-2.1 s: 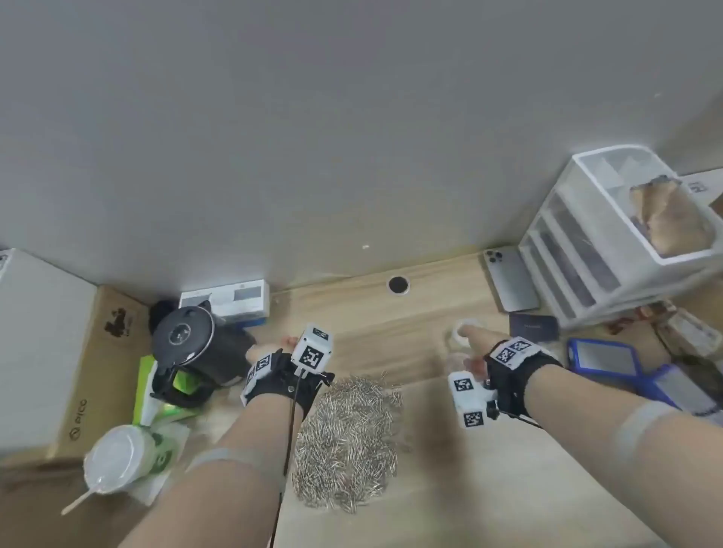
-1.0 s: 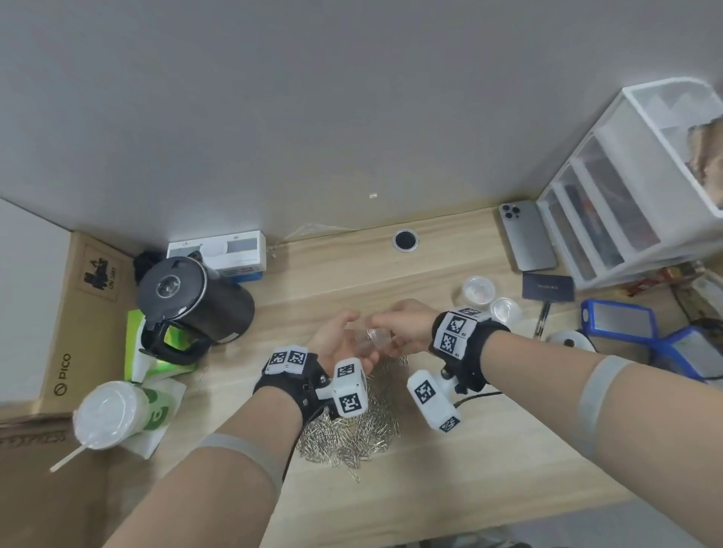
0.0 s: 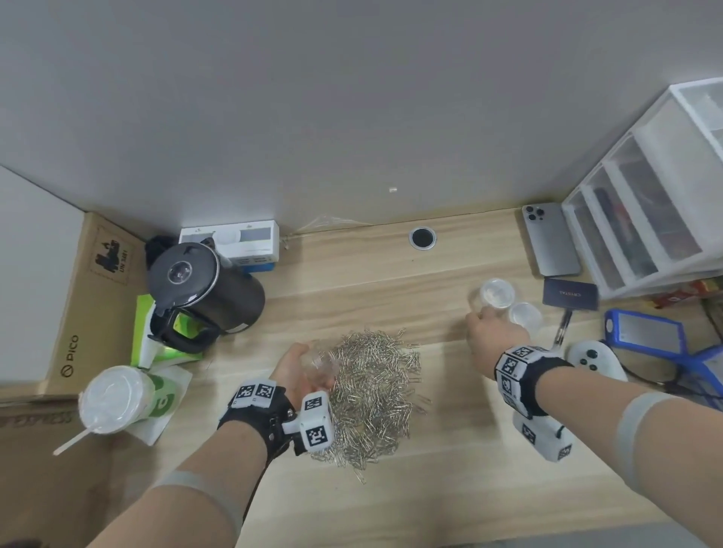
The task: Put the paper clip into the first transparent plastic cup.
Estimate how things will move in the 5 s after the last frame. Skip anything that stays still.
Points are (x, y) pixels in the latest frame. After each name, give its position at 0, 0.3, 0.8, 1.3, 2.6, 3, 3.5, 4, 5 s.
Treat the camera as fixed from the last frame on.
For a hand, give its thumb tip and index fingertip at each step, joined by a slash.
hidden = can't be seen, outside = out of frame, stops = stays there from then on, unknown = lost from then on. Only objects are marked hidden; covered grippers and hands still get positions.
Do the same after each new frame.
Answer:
small transparent plastic cup: (321, 367) (302, 379) (318, 390) (339, 383) (349, 373) (333, 381) (318, 394) (332, 388) (340, 387)
round clear plastic lid: (453, 336) (481, 339) stops
pile of silver paper clips: (368, 395) (368, 395) (318, 408) (326, 388) (337, 395) (337, 395) (329, 396) (341, 393) (341, 393)
bunch of silver paper clips: hidden hidden hidden (363, 391) (344, 369) (333, 382) (318, 395) (332, 388) (340, 387)
left hand: (315, 349)/(331, 365) (298, 363)/(314, 382) (310, 379)/(330, 395) (331, 369)/(347, 391) (331, 364)/(347, 376) (345, 359)/(347, 368) (328, 379)/(328, 379) (314, 355)/(345, 378) (338, 365)/(351, 376)
right hand: (488, 346)/(477, 328) (426, 392)/(415, 331) (368, 434)/(352, 356) (361, 406)/(344, 367) (345, 384)/(332, 359) (357, 351)/(347, 341) (348, 422)/(336, 360) (363, 381)/(351, 379) (361, 363)/(348, 359)

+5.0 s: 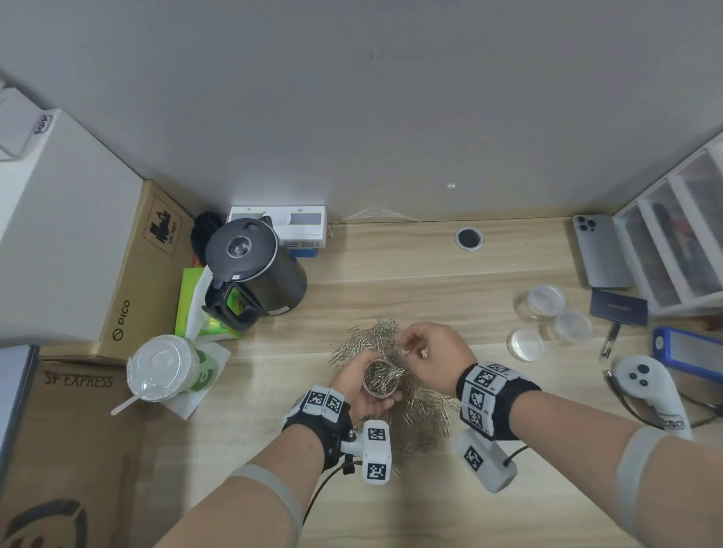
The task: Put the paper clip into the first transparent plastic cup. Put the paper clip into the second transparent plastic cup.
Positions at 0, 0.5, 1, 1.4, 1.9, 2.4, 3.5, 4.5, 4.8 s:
small transparent plastic cup: (382, 379) (381, 380) (370, 376) (372, 374) (404, 372) (429, 364) (420, 365) (509, 342) (533, 336)
small transparent plastic cup: (543, 302) (543, 302) (543, 302) (543, 302) (543, 302) (543, 302) (543, 302) (543, 302) (508, 312)
round clear plastic lid: (525, 345) (525, 345) (525, 345) (525, 345) (525, 345) (511, 341) (428, 360) (518, 337) (542, 331)
round clear plastic lid: (547, 299) (547, 299) (547, 299) (547, 299) (547, 299) (547, 299) (547, 299) (547, 299) (514, 309)
bunch of silver paper clips: (382, 379) (381, 380) (370, 376) (372, 374) (403, 372) (427, 365) hidden hidden (532, 337)
left hand: (382, 356)/(392, 369) (393, 349)/(398, 361) (384, 350)/(377, 359) (362, 334)/(382, 365) (423, 346)/(425, 352) (450, 345)/(446, 349) (425, 362)/(439, 359) (455, 308)/(462, 332) (450, 307)/(458, 330)
right hand: (410, 355)/(399, 350) (393, 372)/(390, 373) (415, 382)/(407, 359) (405, 362)/(400, 362) (422, 343)/(417, 337) (510, 353)/(508, 331) (416, 365)/(432, 352) (523, 328)/(536, 311) (546, 305)/(552, 284)

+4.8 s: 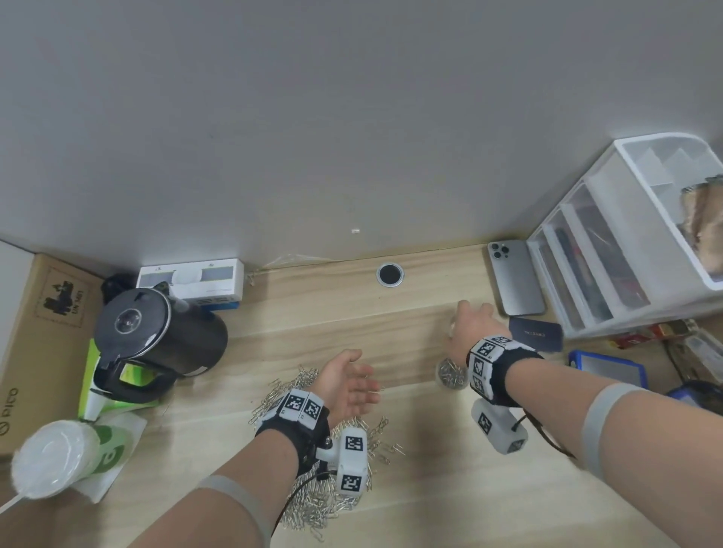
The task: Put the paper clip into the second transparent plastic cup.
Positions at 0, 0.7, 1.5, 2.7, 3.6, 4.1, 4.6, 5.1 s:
small transparent plastic cup: (427, 349) (341, 388) (318, 400) (261, 488) (268, 466) (292, 502) (279, 452) (275, 463)
round clear plastic lid: (430, 346) (344, 383) (449, 358) (449, 373) stops
pile of silver paper clips: (321, 447) (321, 447) (321, 447) (289, 457) (290, 447) (293, 433) (292, 426) (297, 428)
left hand: (362, 355)/(375, 375) (329, 376)/(349, 394) (296, 379)/(324, 401) (250, 478)/(259, 503) (259, 458)/(271, 484) (289, 496)/(300, 541) (275, 444)/(290, 484) (273, 454)/(286, 489)
right hand: (458, 342)/(464, 318) (323, 394)/(346, 382) (442, 375)/(451, 339) (324, 475)/(317, 414) (304, 467)/(317, 424) (322, 521)/(314, 540) (332, 446)/(325, 455) (349, 464)/(348, 474)

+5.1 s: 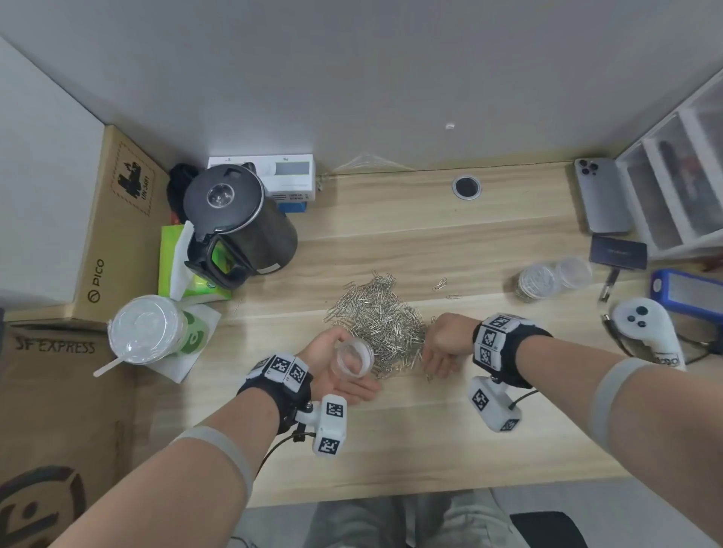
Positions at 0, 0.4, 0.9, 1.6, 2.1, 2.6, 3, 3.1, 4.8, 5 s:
small transparent plastic cup: (352, 358) (344, 336) (346, 333) (371, 327) (359, 325) (381, 324) (377, 326) (378, 324) (354, 351) (346, 351)
bunch of silver paper clips: hidden hidden hidden (392, 341) (399, 323) (392, 308) (390, 318) (392, 314) (354, 351) (346, 351)
left hand: (360, 344)/(374, 376) (347, 322)/(366, 355) (344, 318)/(365, 346) (370, 311)/(385, 336) (349, 312)/(374, 329) (367, 311)/(388, 329) (369, 310)/(385, 325) (372, 308)/(388, 323) (360, 328)/(365, 342) (353, 329)/(352, 336)
right hand: (431, 360)/(430, 369) (455, 288)/(451, 278) (406, 330)/(404, 294) (384, 354)/(375, 320) (395, 337)/(388, 327) (381, 322)/(371, 310) (389, 329)/(373, 314) (391, 326)/(375, 310) (447, 357)/(446, 364) (478, 377)/(481, 383)

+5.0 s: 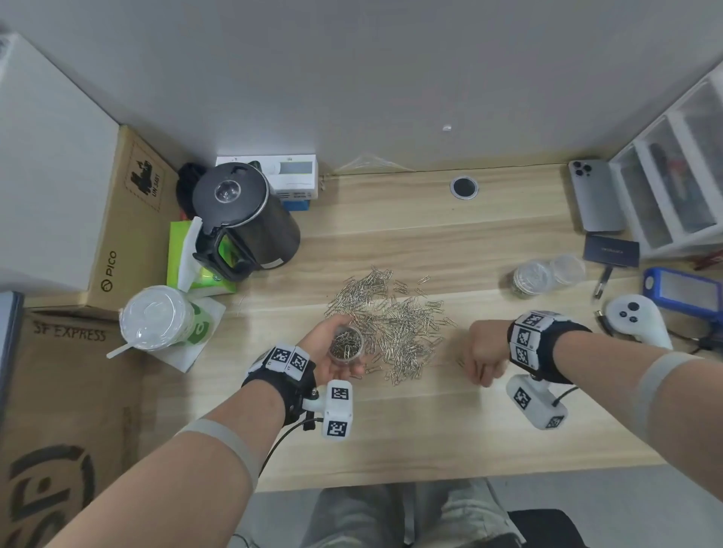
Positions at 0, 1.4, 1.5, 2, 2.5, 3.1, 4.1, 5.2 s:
small transparent plastic cup: (346, 343) (384, 346) (379, 347) (380, 339) (374, 338) (363, 345) (371, 339) (419, 316)
bunch of silver paper clips: (346, 343) (384, 346) (379, 347) (380, 339) (374, 338) (363, 345) (371, 338) (419, 316)
left hand: (352, 322)/(351, 330) (388, 320)/(401, 348) (383, 319)/(395, 348) (365, 310)/(384, 338) (385, 305)/(390, 325) (376, 324)/(371, 334) (368, 297)/(389, 321) (437, 293)/(432, 315)
right hand: (473, 369)/(475, 374) (404, 348)/(389, 334) (405, 342)/(390, 336) (392, 318)/(388, 315) (381, 326)/(372, 320) (393, 356)/(378, 319) (378, 341)/(364, 336) (468, 281)/(470, 267)

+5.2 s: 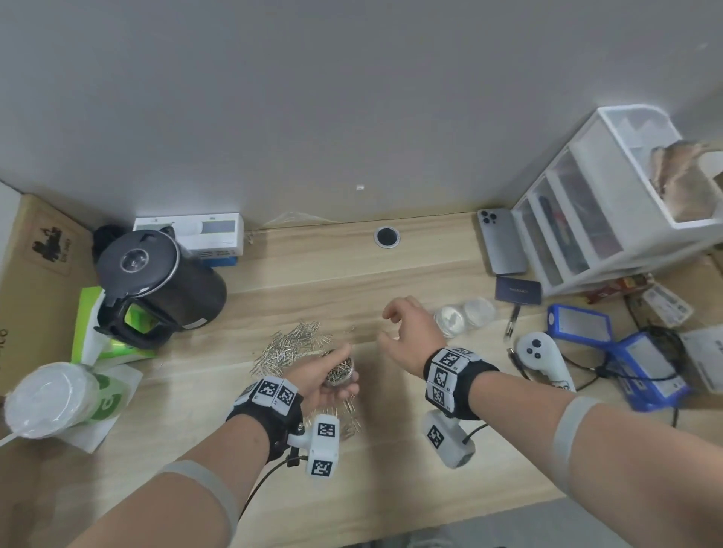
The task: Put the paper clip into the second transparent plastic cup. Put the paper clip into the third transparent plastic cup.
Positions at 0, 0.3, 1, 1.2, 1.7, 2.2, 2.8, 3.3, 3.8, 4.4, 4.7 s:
small transparent plastic cup: (338, 371) (371, 350) (378, 342) (363, 344) (345, 354) (345, 345) (414, 295) stops
small transparent plastic cup: (479, 313) (479, 313) (479, 313) (479, 313) (479, 313) (479, 313) hidden hidden (421, 298) (309, 384) (270, 383)
round clear plastic lid: (450, 319) (447, 317) (380, 340) (366, 342) (347, 350) (346, 340) (414, 294) stops
round clear plastic lid: (480, 311) (480, 311) (480, 311) (480, 311) (480, 311) (480, 311) hidden hidden (421, 295) (320, 378) hidden
bunch of silver paper clips: (338, 371) (371, 350) (379, 342) (364, 344) hidden hidden (414, 295) stops
left hand: (354, 347)/(356, 366) (385, 320)/(384, 352) (374, 322)/(388, 331) (360, 329)/(375, 334) (355, 355)/(357, 346) (359, 336)/(362, 338) (344, 311)/(352, 330) (369, 302)/(376, 319) (352, 324)/(359, 342) (293, 360)/(315, 384) (259, 365)/(281, 381)
right hand: (382, 333)/(384, 319) (444, 336)/(439, 289) (383, 358)/(369, 321) (366, 358)/(355, 330) (339, 371)/(348, 352) (335, 356)/(356, 336) (409, 308)/(422, 287) (468, 324)/(468, 297) (412, 300)/(442, 304) (320, 401)/(318, 357) (415, 369)/(406, 349)

